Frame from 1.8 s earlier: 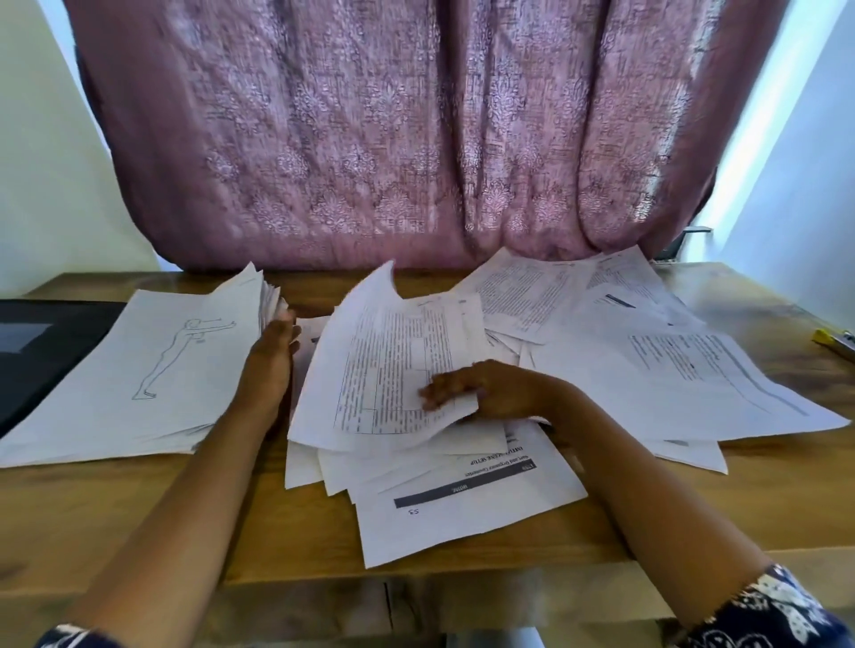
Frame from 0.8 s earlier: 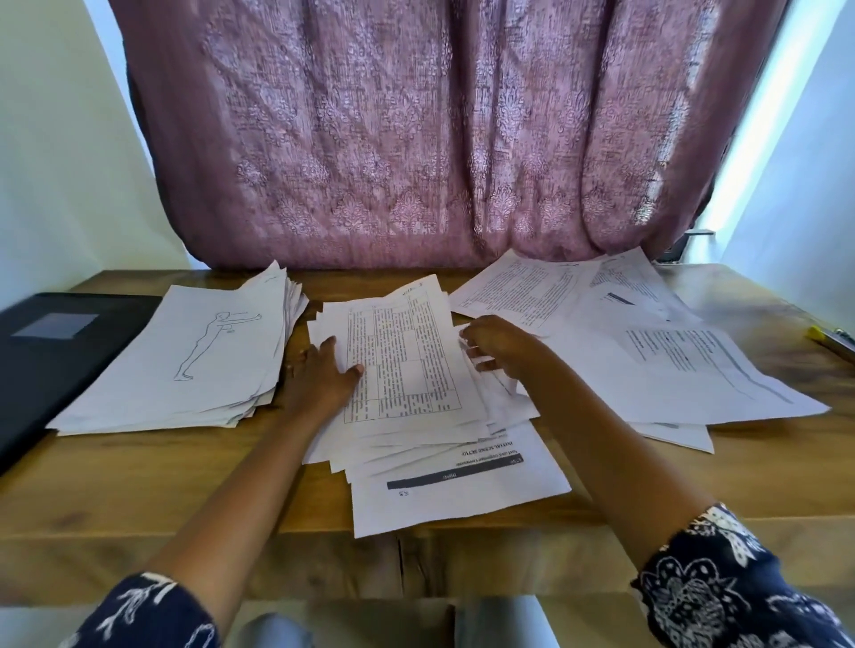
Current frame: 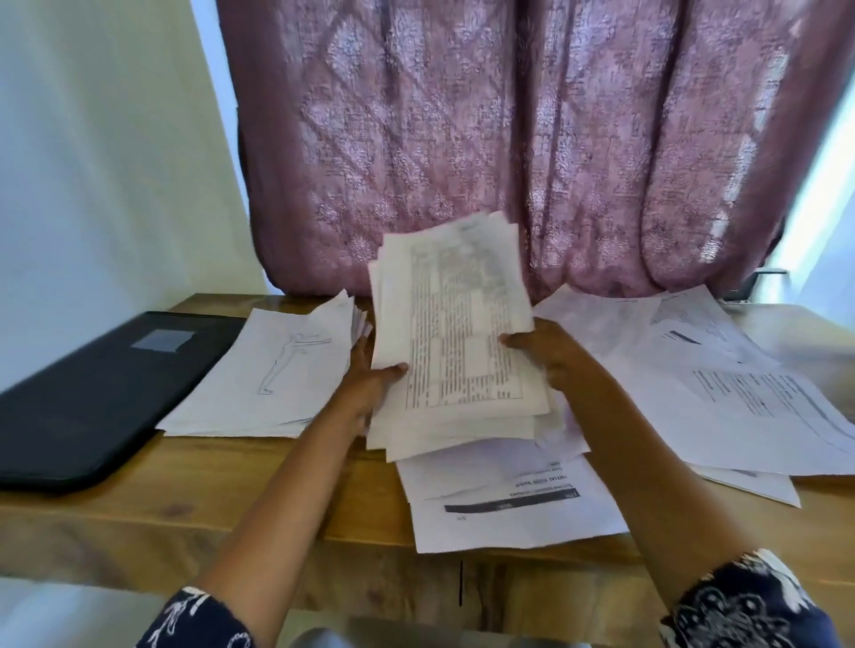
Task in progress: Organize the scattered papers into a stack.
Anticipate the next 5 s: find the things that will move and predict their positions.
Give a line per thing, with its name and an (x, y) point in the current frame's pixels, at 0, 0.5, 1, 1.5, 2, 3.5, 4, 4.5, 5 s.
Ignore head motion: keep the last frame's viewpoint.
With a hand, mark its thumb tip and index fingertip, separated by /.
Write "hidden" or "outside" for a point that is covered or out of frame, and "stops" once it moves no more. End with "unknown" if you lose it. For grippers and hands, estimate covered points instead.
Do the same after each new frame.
bundle of table-printed papers: (454, 331) (284, 368) stops
sheet with dark header bar: (514, 508) (514, 508) (514, 508) (512, 568) (480, 531) (463, 471) (542, 477) stops
sheet with short text sections: (488, 465) (488, 465) (490, 442) (516, 467) (510, 426) (459, 399) (519, 405) (488, 405) (407, 383)
white sheet with text at top: (735, 408) (735, 408) (735, 408) (735, 408) (735, 408) (735, 408) (734, 407) (654, 432) (512, 438)
left hand: (408, 363)/(373, 333) (230, 379)/(212, 352) (419, 392)/(414, 369) (415, 416)/(407, 390) (425, 462)/(397, 459) (443, 439)/(447, 402) (523, 435)/(507, 402) (473, 389)/(481, 382) (464, 396)/(448, 363)
right hand: (498, 345)/(500, 334) (329, 344)/(349, 334) (464, 452)/(485, 410) (546, 488)/(526, 424) (514, 447)/(526, 418) (485, 337)/(503, 326) (592, 414)/(629, 400) (527, 472)/(544, 413) (515, 405)/(507, 427)

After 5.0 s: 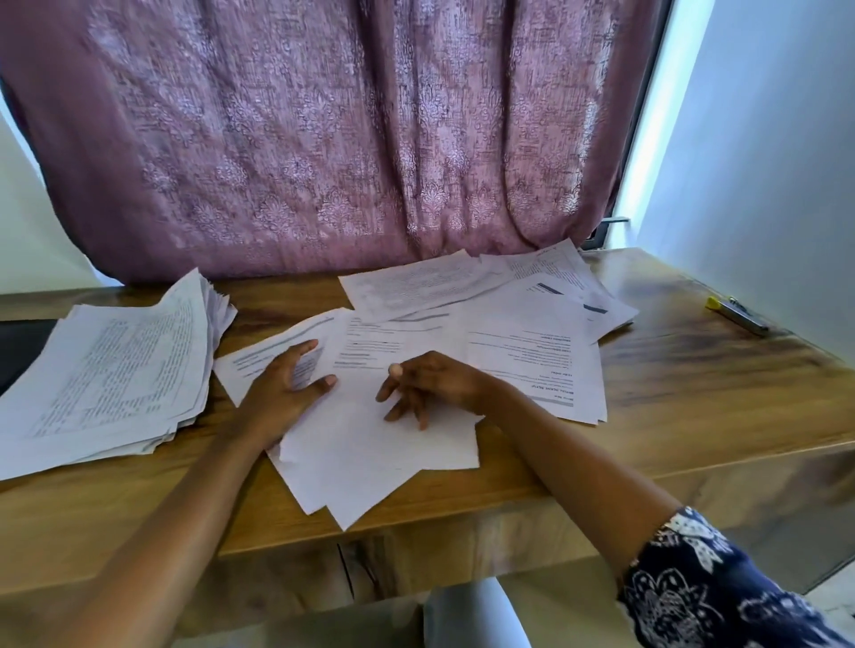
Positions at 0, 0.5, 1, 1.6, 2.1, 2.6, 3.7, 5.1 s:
sheet with short text sections: (274, 367) (276, 354) (279, 341) (279, 341) (279, 341) (279, 341) hidden hidden
white sheet with text at top: (381, 408) (376, 385) (378, 387) (380, 389) (378, 386) (378, 386) (348, 377) (336, 440)
instruction sheet with dark header: (594, 311) (594, 311) (594, 311) (586, 315) (571, 304) (569, 270) (581, 290) (623, 202)
sheet with printed table: (548, 265) (548, 265) (548, 265) (548, 265) (534, 257) (559, 215) (611, 208) (789, 81)
left hand: (335, 371)/(317, 339) (308, 379)/(291, 367) (324, 389)/(320, 357) (328, 390)/(320, 357) (327, 386)/(324, 350) (329, 383)/(323, 355) (475, 390)/(478, 339) (546, 344)/(536, 326)
right hand: (381, 373)/(381, 397) (413, 393)/(429, 352) (530, 343)/(548, 323) (577, 301)/(632, 305) (565, 307)/(580, 314) (612, 260)/(626, 256) (661, 275)/(669, 280) (733, 221)/(744, 223)

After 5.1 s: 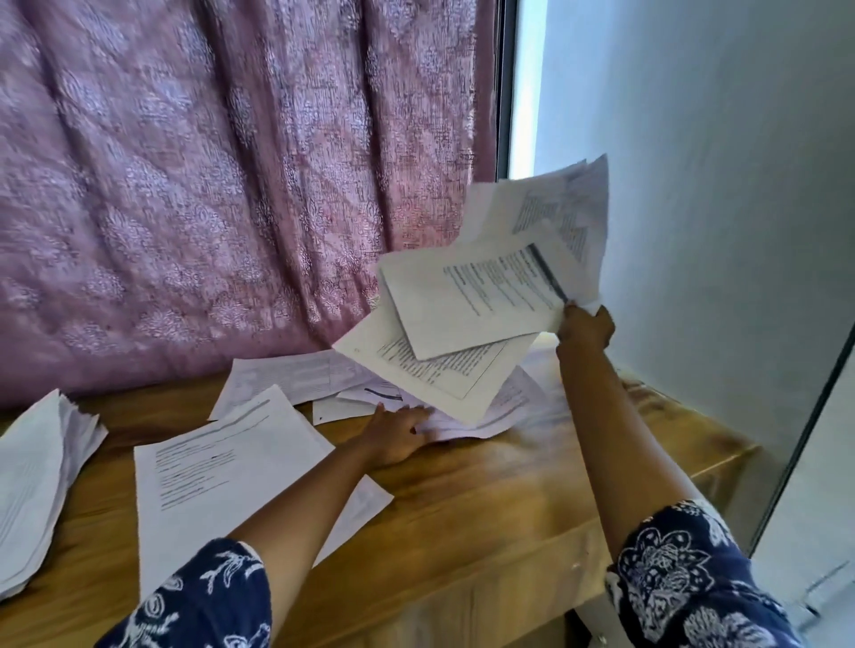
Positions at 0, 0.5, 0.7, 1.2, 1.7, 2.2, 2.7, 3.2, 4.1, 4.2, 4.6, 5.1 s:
instruction sheet with dark header: (474, 297) (352, 437) (298, 491) (259, 501) (336, 472) (380, 437) (421, 419) (416, 431) (364, 462) (361, 460) (370, 464) (365, 469)
sheet with printed table: (541, 220) (308, 320) (244, 362) (225, 351) (259, 360) (292, 326) (326, 312) (318, 328) (258, 382) (248, 374) (164, 454) (204, 520)
sheet with gray header bar: hidden hidden (117, 420) (56, 404) (81, 402) (134, 432) (209, 463) (173, 479) (167, 624) stops
numbered sheet with printed table: (434, 367) (452, 496) (381, 569) (408, 543) stops
left hand: (436, 426)/(430, 408) (243, 366)/(264, 371) (190, 439)/(185, 427) (152, 432)/(118, 417) (86, 431)/(66, 423) (90, 418)/(80, 402) (223, 420)/(256, 389) (254, 487)/(236, 450) (222, 412)/(209, 399) (209, 411)/(193, 396) (74, 419)/(63, 406) (200, 453)/(173, 410)
right hand: (568, 302)/(579, 302) (400, 382)/(404, 374) (340, 412)/(344, 400) (309, 422)/(331, 398) (368, 398)/(380, 374) (405, 375)/(406, 354) (431, 370)/(423, 352) (428, 382)/(424, 363) (387, 386)/(382, 371) (386, 385)/(381, 372) (390, 395)/(391, 381) (385, 391)/(387, 377)

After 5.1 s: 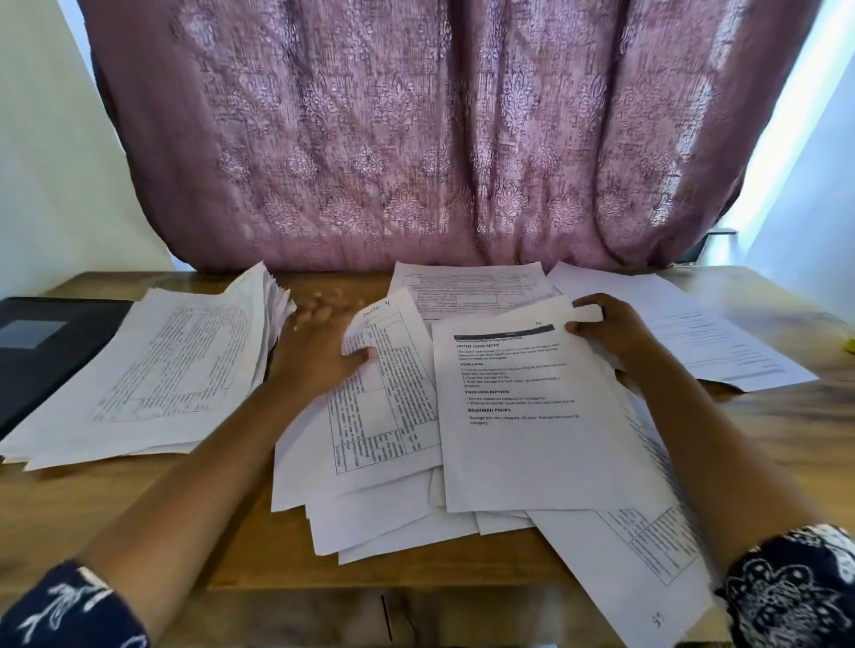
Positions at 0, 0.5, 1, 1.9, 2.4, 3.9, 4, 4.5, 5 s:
instruction sheet with dark header: (528, 404) (530, 346) (393, 429) (389, 428) (325, 450) hidden hidden hidden hidden
numbered sheet with printed table: (635, 534) (635, 534) (539, 473) (589, 423) (456, 417) (400, 433) stops
sheet with dense text table: (470, 289) (470, 289) (470, 289) (470, 289) (470, 289) (470, 289) (470, 289) (480, 271) (448, 154)
left hand: (378, 347)/(355, 300) (382, 361)/(379, 342) (360, 363)/(350, 322) (371, 405)/(371, 377) (310, 335)/(325, 322) (406, 324)/(387, 324) (413, 305)/(397, 297) (405, 284)/(409, 261) (377, 164)/(374, 157)
right hand: (569, 324)/(572, 309) (587, 253)/(586, 249) (459, 308)/(463, 288) (636, 320)/(649, 310) (492, 332)/(500, 322) (572, 286)/(571, 279) (573, 280)/(573, 279) (532, 257)/(539, 252) (515, 108)/(537, 65)

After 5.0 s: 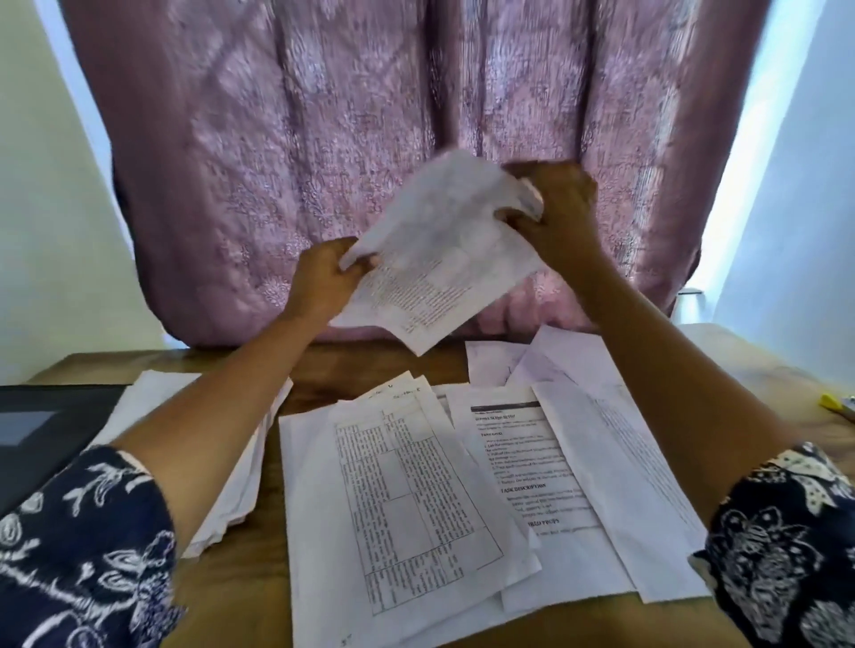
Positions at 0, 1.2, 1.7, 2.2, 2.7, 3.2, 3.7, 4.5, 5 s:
sheet with dense text table: (441, 251) (393, 512) (390, 517) (335, 584) hidden hidden hidden hidden hidden
task description sheet with dark header: (541, 481) (559, 470) (532, 402) (423, 481) (413, 494) (423, 489) (319, 421) (166, 454) (166, 454)
sheet with printed table: (628, 474) (628, 474) (628, 474) (628, 474) (628, 474) (628, 474) (628, 474) (628, 474) (655, 469)
printed sheet with header stripe: (581, 354) (581, 354) (581, 354) (581, 354) (581, 354) (581, 354) (581, 354) (581, 354) (649, 368)
left hand: (374, 255)/(369, 247) (379, 502)/(362, 457) (365, 485)/(352, 458) (339, 475)/(306, 437) (356, 486)/(317, 434) (370, 496)/(346, 444) (227, 433)/(209, 392) (434, 437)/(426, 403) (532, 412)/(514, 388)
right hand: (497, 208)/(514, 172) (525, 464)/(536, 416) (512, 381)/(512, 373) (497, 433)/(516, 415) (468, 469)/(492, 444) (458, 459)/(475, 449) (375, 395)/(382, 378) (490, 404)/(501, 378) (625, 406)/(642, 389)

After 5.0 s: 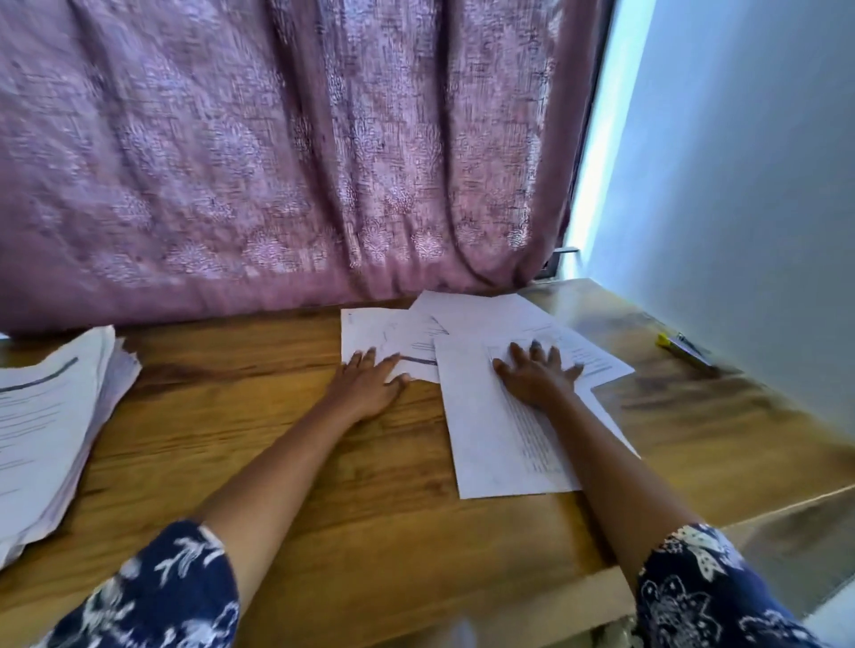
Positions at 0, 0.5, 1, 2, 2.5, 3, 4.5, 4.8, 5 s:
sheet with printed table: (521, 414) (393, 457) (390, 458) (318, 474) (389, 530) (389, 530) (389, 530) (389, 530) hidden
printed sheet with header stripe: (508, 321) (341, 353) (337, 343) (390, 282) (376, 459) (237, 513) (286, 484) (260, 572) (260, 572)
white sheet with dark header bar: (414, 355) (414, 355) (414, 355) (414, 355) (414, 355) (414, 355) (328, 253) (286, 474) (280, 506)
sheet with line drawing: (381, 337) (229, 382) (200, 392) (134, 387) stops
left hand: (407, 373)/(395, 352) (281, 411)/(280, 392) (319, 436)/(311, 400) (256, 420)/(258, 388) (233, 398)/(244, 397) (219, 382)/(227, 377) (229, 402)/(234, 387) (184, 395)/(190, 384) (209, 396)/(210, 386)
right hand: (495, 359)/(514, 342) (408, 360)/(427, 338) (435, 371)/(452, 352) (486, 318)/(479, 307) (364, 355)/(343, 342) (267, 400)/(256, 337) (271, 206)/(259, 215) (242, 442)/(206, 441) (338, 379)/(328, 360)

